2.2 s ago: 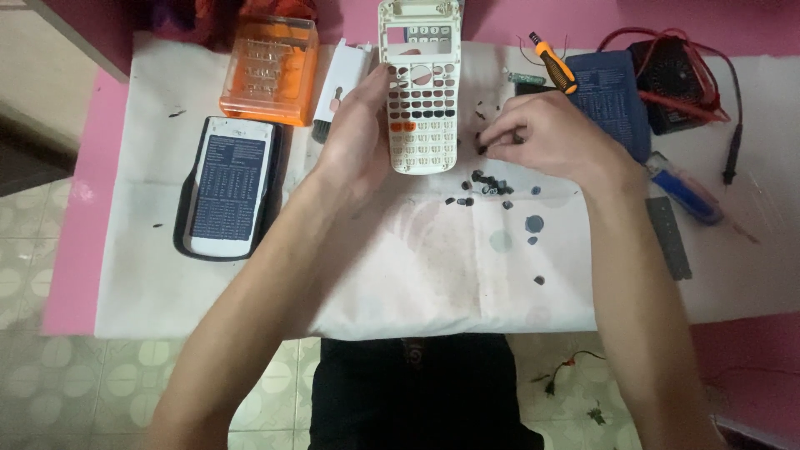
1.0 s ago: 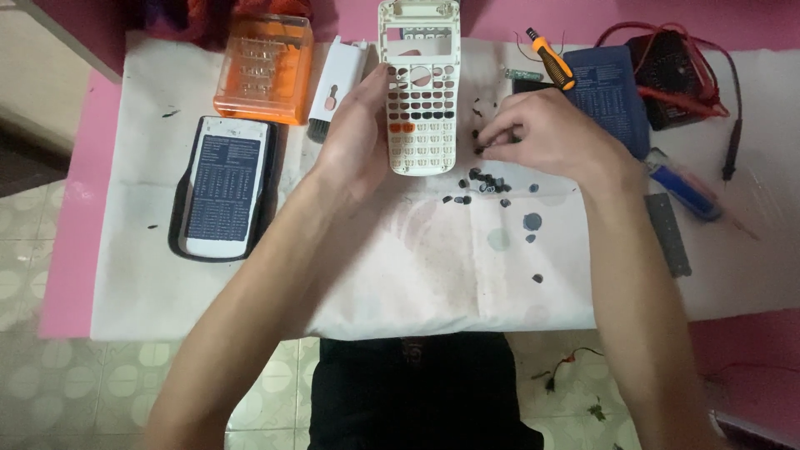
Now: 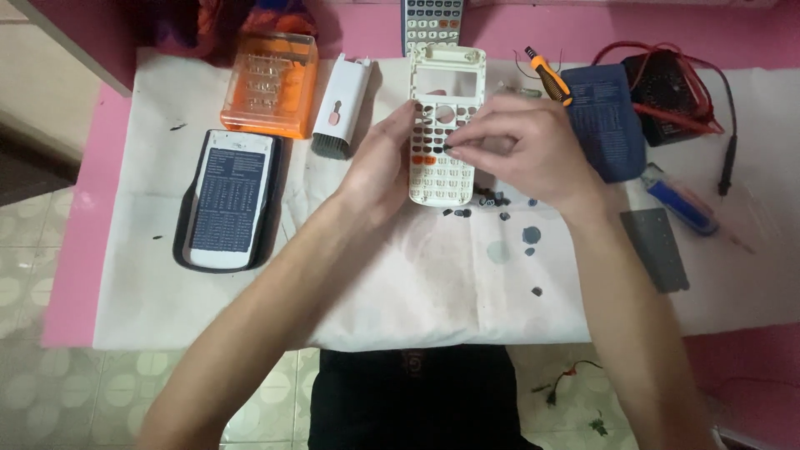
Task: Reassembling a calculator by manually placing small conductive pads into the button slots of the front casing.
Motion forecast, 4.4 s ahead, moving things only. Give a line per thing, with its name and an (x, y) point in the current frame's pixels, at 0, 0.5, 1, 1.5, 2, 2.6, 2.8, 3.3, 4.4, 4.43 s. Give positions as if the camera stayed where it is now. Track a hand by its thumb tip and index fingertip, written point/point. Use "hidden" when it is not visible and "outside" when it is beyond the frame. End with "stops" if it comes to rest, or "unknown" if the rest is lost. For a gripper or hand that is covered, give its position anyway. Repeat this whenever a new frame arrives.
white calculator front casing: (444, 125) (459, 134) (458, 135) (456, 132) (454, 132) (451, 132) (451, 131) (447, 127) (395, 84) (395, 83)
small black button pad: (446, 146) (438, 158) (438, 160) (440, 158) (437, 157) (434, 156) (434, 153) (430, 151) hidden hidden
left hand: (409, 109)/(444, 101) (429, 118)/(458, 113) (430, 120)/(458, 115) (428, 119)/(456, 110) (425, 117)/(454, 109) (423, 115)/(451, 111) (422, 112)/(453, 109) (416, 108)/(449, 102) (340, 50)/(389, 57) (339, 51)/(389, 60)
right hand: (452, 146)/(450, 140) (446, 155)/(442, 150) (448, 159)/(444, 154) (454, 158)/(449, 152) (458, 156)/(450, 161) (453, 160)/(445, 160) (456, 153)/(445, 153) (455, 155)/(445, 160) (486, 151)/(474, 138) (486, 150)/(475, 139)

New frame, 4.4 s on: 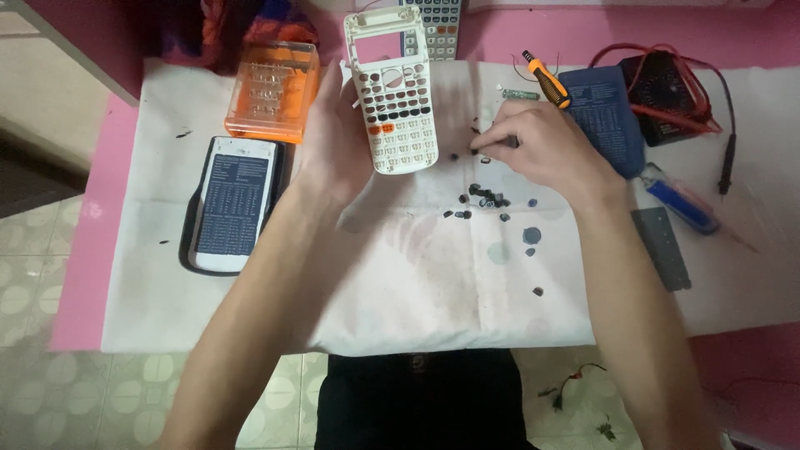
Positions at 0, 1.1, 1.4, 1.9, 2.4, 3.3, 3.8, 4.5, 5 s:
white calculator front casing: (392, 90) (417, 111) (407, 105) (390, 94) (400, 100) (394, 93) (395, 94) (401, 98) (427, 123)
small black button pad: (475, 151) (475, 151) (475, 151) (471, 150) (474, 153) (476, 153) (475, 153) (475, 153) (493, 123)
left hand: (338, 60)/(387, 67) (355, 73)/(405, 77) (341, 70)/(397, 78) (329, 58)/(380, 68) (336, 63)/(397, 71) (332, 56)/(385, 67) (329, 56)/(387, 66) (340, 62)/(396, 72) (368, 79)/(426, 88)
right hand: (484, 154)/(472, 143) (482, 151)/(476, 141) (491, 141)/(484, 133) (478, 156)/(474, 143) (480, 159)/(475, 141) (487, 155)/(475, 144) (485, 151)/(474, 141) (479, 160)/(477, 148) (498, 129)/(494, 119)

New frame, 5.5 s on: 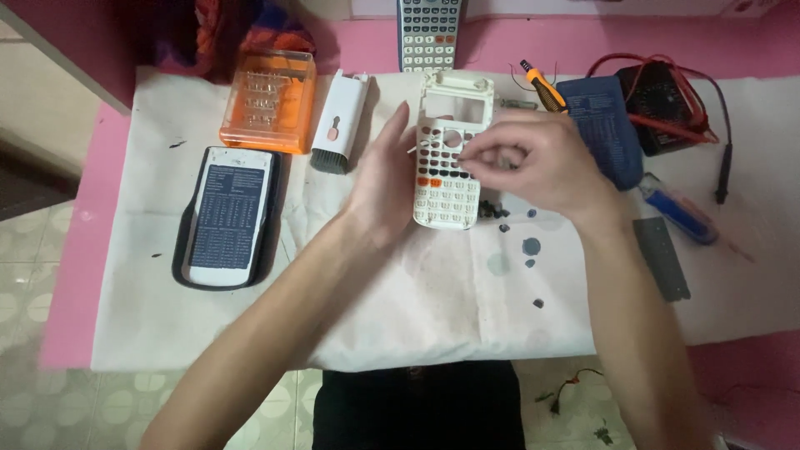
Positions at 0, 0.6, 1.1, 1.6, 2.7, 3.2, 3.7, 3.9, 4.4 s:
white calculator front casing: (451, 150) (466, 163) (464, 161) (462, 159) (448, 149) (447, 144) (406, 108) (385, 100) (388, 101)
small black button pad: (460, 159) (437, 184) (435, 183) (435, 180) hidden hidden hidden hidden hidden
left hand: (405, 106)/(451, 120) (428, 118)/(480, 135) (429, 114)/(487, 131) (422, 110)/(478, 128) (400, 107)/(450, 119) (394, 99)/(453, 113) (336, 73)/(399, 79) (327, 62)/(382, 67) (327, 65)/(384, 73)
right hand: (468, 161)/(462, 153) (443, 183)/(440, 178) (443, 176)/(442, 178) (447, 179)/(440, 176) (422, 182)/(431, 182) (432, 187)/(434, 177) (523, 145)/(516, 134) (500, 160)/(491, 157) (488, 178)/(481, 175)

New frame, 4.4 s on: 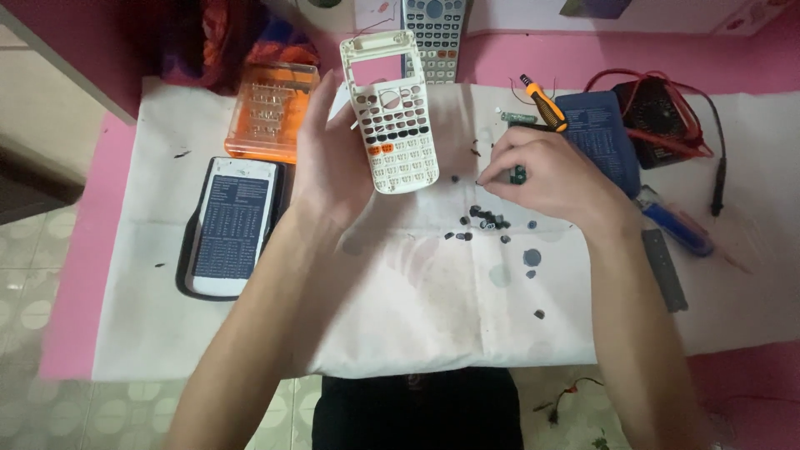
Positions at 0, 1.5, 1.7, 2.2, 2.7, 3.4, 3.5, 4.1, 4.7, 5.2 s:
white calculator front casing: (391, 112) (398, 117) (397, 118) (399, 119) (412, 129) (421, 138) (423, 139) (432, 147) (439, 157) (443, 159)
small black button pad: (478, 183) (482, 187) (482, 190) (484, 192) (481, 192) (481, 182) (480, 182) (488, 169) (474, 165) (465, 172)
left hand: (332, 78)/(388, 85) (335, 84)/(394, 89) (336, 83)/(393, 87) (339, 79)/(396, 87) (353, 87)/(407, 92) (369, 95)/(422, 106) (369, 94)/(425, 108) (383, 102)/(434, 114) (407, 115)/(444, 127) (410, 118)/(445, 130)
right hand: (488, 188)/(481, 185) (489, 189)/(480, 186) (485, 197)/(486, 193) (492, 193)/(480, 190) (483, 194)/(484, 193) (486, 186)/(482, 177) (485, 187)/(482, 178) (491, 176)/(494, 169) (480, 167)/(477, 158) (472, 174)/(467, 166)

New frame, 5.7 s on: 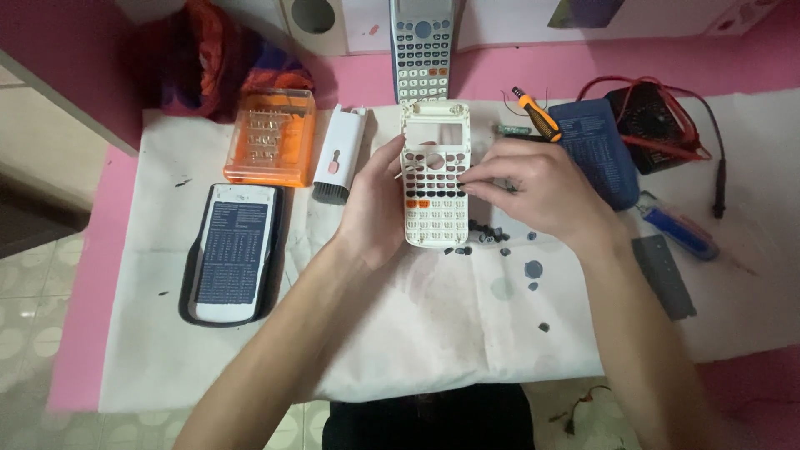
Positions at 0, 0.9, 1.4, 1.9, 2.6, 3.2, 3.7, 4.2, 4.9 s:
white calculator front casing: (436, 172) (405, 150) (398, 145) (401, 150) (438, 183) (443, 189) (442, 187) (401, 151) (378, 133)
small black button pad: (462, 233) (462, 233) (460, 234) (453, 229) (462, 190) (458, 198) (458, 196) hidden hidden
left hand: (403, 135)/(439, 143) (357, 109)/(404, 115) (350, 110)/(392, 114) (361, 113)/(395, 117) (418, 150)/(436, 150) (431, 153)/(447, 150) (423, 153)/(440, 152) (368, 111)/(400, 117) (330, 100)/(370, 96)
right hand: (467, 186)/(462, 179) (487, 206)/(478, 202) (469, 240)/(470, 234) (459, 233)/(459, 230) (468, 191)/(468, 185) (464, 202)/(465, 191) (469, 197)/(463, 190) (482, 216)/(478, 208) (466, 201)/(460, 186)

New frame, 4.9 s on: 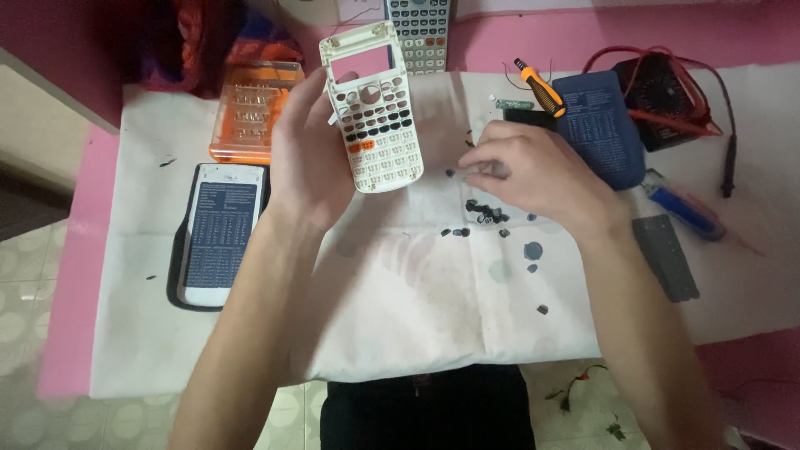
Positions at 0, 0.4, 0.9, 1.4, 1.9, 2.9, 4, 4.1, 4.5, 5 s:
white calculator front casing: (374, 108) (377, 109) (381, 112) (381, 111) (383, 113) (382, 113) (384, 114) (385, 114) (391, 122) (401, 128)
small black button pad: (445, 233) (445, 233) (442, 225) (441, 232) (437, 233) (437, 213) (465, 157) (470, 153) (473, 147) (474, 147)
left hand: (321, 71)/(365, 67) (328, 75)/(370, 74) (335, 74)/(378, 76) (335, 74)/(376, 72) (337, 74)/(378, 78) (339, 73)/(383, 74) (340, 77)/(383, 74) (341, 76)/(385, 78) (350, 82)/(384, 81) (366, 89)/(401, 86)
right hand: (467, 181)/(461, 165) (463, 214)/(458, 208) (446, 221)/(445, 216) (453, 223)/(447, 222) (445, 237)/(444, 233) (442, 220)/(442, 214) (468, 160)/(460, 153) (473, 152)/(463, 152) (476, 155)/(470, 127) (480, 154)/(467, 121)

